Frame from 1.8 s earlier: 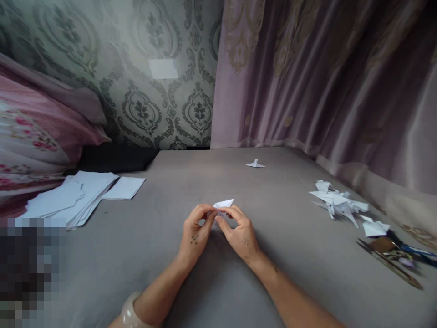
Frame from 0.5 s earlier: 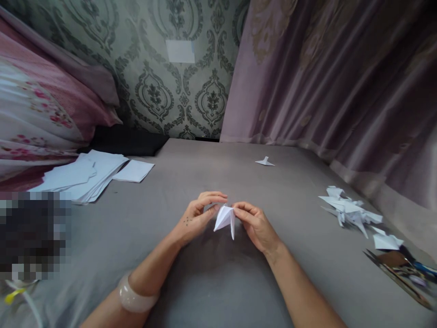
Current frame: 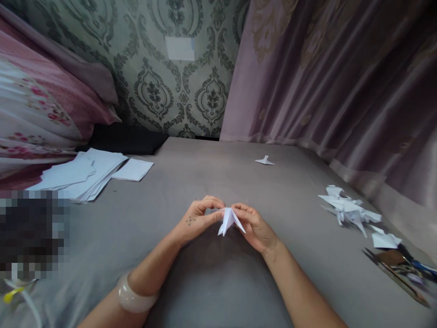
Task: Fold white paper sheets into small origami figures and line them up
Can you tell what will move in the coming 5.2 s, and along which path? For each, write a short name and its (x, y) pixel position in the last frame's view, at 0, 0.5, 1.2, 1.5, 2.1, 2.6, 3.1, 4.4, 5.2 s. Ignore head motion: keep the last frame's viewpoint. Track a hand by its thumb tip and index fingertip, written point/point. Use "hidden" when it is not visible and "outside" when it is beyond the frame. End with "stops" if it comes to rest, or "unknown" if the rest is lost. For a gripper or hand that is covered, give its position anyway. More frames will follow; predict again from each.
white folded origami paper: (229, 219) (226, 219) (221, 219) (223, 216) (228, 208) (234, 205) (229, 207) (232, 208) (232, 209)
left hand: (226, 213)/(226, 214) (227, 213)/(231, 216) (227, 208)/(224, 212) (227, 207)/(226, 209) (229, 210)/(224, 200) (230, 211)/(228, 206) (229, 214)/(226, 206) (228, 215)/(232, 212) (229, 215)/(230, 214)
right hand: (234, 210)/(233, 213) (230, 207)/(231, 211) (224, 212)/(223, 218) (239, 200)/(228, 214) (231, 208)/(231, 204) (235, 211)/(245, 203) (235, 216)/(238, 216) stops

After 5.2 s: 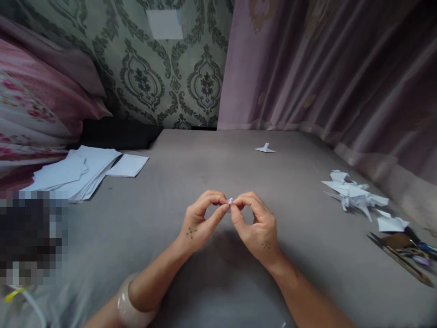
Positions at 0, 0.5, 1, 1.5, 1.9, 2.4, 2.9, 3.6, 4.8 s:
white folded origami paper: (230, 202) (227, 202) (221, 208) (218, 212) (211, 209) (222, 198) (222, 201) (223, 193) (230, 196)
left hand: (226, 208)/(228, 207) (226, 206)/(225, 209) (222, 199)/(219, 204) (223, 197)/(223, 198) (214, 191)/(216, 199) (220, 201)/(220, 199) (223, 205)/(221, 207) (215, 193)/(219, 203) (223, 198)/(229, 193)
right hand: (236, 208)/(233, 209) (232, 208)/(228, 209) (228, 207)/(225, 201) (221, 206)/(220, 211) (214, 209)/(213, 216) (227, 196)/(222, 203) (219, 198)/(222, 201) (224, 194)/(224, 201) (236, 201)/(233, 194)

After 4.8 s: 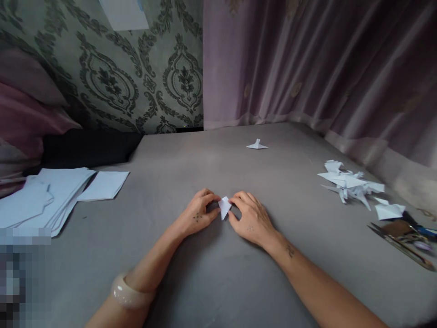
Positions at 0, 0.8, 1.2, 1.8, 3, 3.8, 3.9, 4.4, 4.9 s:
white folded origami paper: (225, 207) (225, 207) (224, 208) (224, 208) (233, 208) (233, 205) (234, 205) (234, 213) (229, 212)
left hand: (218, 210)/(224, 203) (219, 202)/(219, 207) (217, 203)/(219, 203) (209, 210)/(220, 212) (227, 206)/(224, 204) (230, 212)/(231, 210) (231, 214)/(233, 212) (227, 213)/(228, 202) (227, 206)/(226, 200)
right hand: (232, 211)/(228, 203) (231, 202)/(231, 206) (232, 202)/(232, 204) (237, 209)/(224, 208) (237, 201)/(235, 200) (237, 211)/(235, 211) (239, 211)/(236, 211) (241, 212)/(238, 211) (235, 214)/(232, 208)

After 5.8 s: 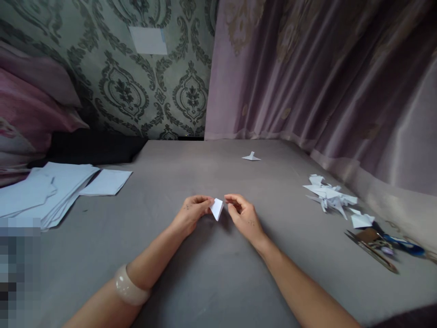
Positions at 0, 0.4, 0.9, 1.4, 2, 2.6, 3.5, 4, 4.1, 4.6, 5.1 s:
left hand: (215, 200)/(215, 203) (212, 207)/(215, 205) (207, 215)/(214, 209) (210, 208)/(211, 212) (209, 208)/(208, 212) (211, 215)/(214, 218) (206, 213)/(212, 212) (213, 214)/(217, 210) (214, 214)/(216, 214) (215, 212)/(216, 212) (217, 206)/(214, 203)
right hand: (229, 206)/(224, 198) (226, 214)/(215, 209) (221, 216)/(213, 210) (220, 209)/(218, 212) (220, 208)/(220, 213) (222, 211)/(213, 208) (232, 213)/(222, 211) (225, 215)/(218, 209) (223, 215)/(219, 209) (225, 212)/(222, 209) (227, 207)/(225, 206)

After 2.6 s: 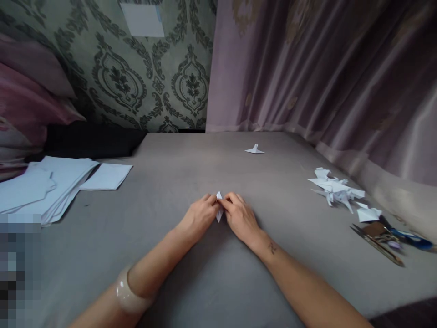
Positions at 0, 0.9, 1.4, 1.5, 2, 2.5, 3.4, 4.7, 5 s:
white folded origami paper: (219, 207) (219, 206) (221, 209) (221, 208) (222, 205) (224, 196) (227, 201) stops
left hand: (215, 209)/(218, 212) (209, 207)/(215, 207) (217, 208)/(221, 205) (218, 208)/(220, 208) (219, 207)/(220, 207) (221, 201)/(218, 197) (230, 203)/(229, 202) (225, 200)/(225, 202) (227, 203)/(224, 203)
right hand: (226, 206)/(217, 203) (236, 208)/(226, 206) (229, 210)/(222, 203) (227, 209)/(223, 203) (229, 207)/(226, 204) (232, 202)/(230, 201) (231, 199)/(229, 199) (233, 200)/(226, 204) (230, 203)/(227, 203)

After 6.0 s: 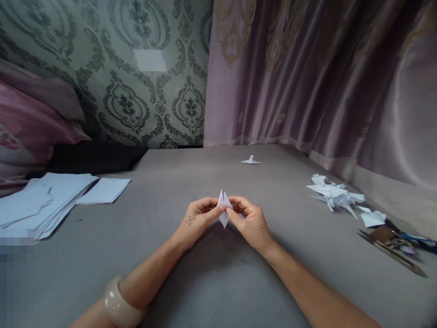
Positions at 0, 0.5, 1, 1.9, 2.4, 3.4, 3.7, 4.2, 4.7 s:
white folded origami paper: (224, 208) (219, 203) (221, 209) (226, 200) (228, 206) (218, 205) (221, 209) (220, 212) (219, 215)
left hand: (226, 206)/(228, 206) (220, 201)/(221, 203) (223, 205)/(226, 211) (228, 207)/(226, 209) (229, 208)/(229, 211) (220, 203)/(220, 207) (223, 205)/(223, 211) (218, 206)/(218, 203) (212, 220)/(221, 214)
right hand: (226, 208)/(224, 202) (226, 207)/(229, 204) (226, 209)/(226, 214) (228, 204)/(224, 203) (231, 203)/(228, 196) (235, 195)/(229, 199) (224, 205)/(223, 210) (224, 208)/(224, 206) (226, 218)/(216, 213)

